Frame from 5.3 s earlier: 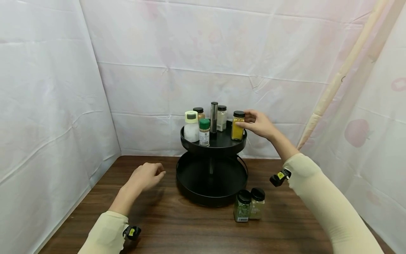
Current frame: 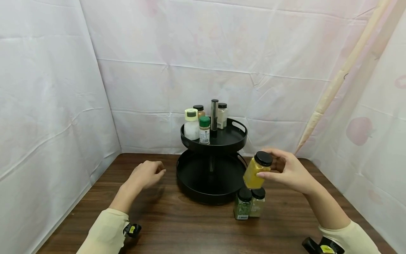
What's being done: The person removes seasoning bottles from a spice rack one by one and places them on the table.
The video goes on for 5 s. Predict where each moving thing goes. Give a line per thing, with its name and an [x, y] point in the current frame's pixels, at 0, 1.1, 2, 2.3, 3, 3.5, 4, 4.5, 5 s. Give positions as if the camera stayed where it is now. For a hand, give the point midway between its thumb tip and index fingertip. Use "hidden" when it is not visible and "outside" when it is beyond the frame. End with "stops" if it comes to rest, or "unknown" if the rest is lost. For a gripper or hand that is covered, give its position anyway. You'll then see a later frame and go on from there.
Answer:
yellow spice jar with black lid: [257, 171] [277, 173] [282, 184] [280, 188] [275, 194] [273, 198] [273, 200] stops
right hand: [258, 167] [276, 170] [281, 181] [279, 185] [275, 191] [273, 195] [272, 197] stops

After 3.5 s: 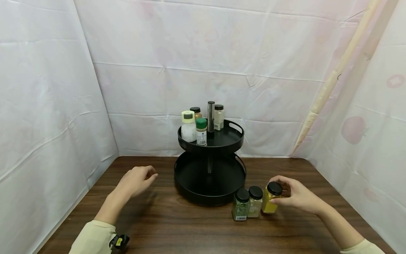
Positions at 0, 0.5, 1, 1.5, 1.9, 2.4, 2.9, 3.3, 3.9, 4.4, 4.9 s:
right hand: [271, 195] [269, 197] [269, 200] [269, 200] [268, 199] [273, 189] [275, 187] [277, 180] [279, 165] [276, 161] [269, 148]

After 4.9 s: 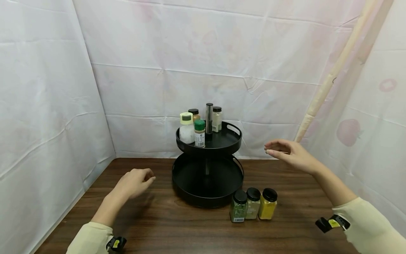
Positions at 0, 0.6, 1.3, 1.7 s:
right hand: [267, 150] [257, 132] [245, 119] [238, 110]

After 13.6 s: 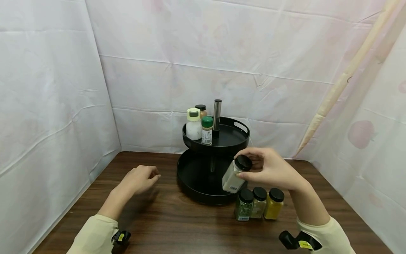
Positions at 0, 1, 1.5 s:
off-white spice jar with black lid: [236, 175] [227, 195] [225, 201]
right hand: [236, 169] [223, 193] [221, 198]

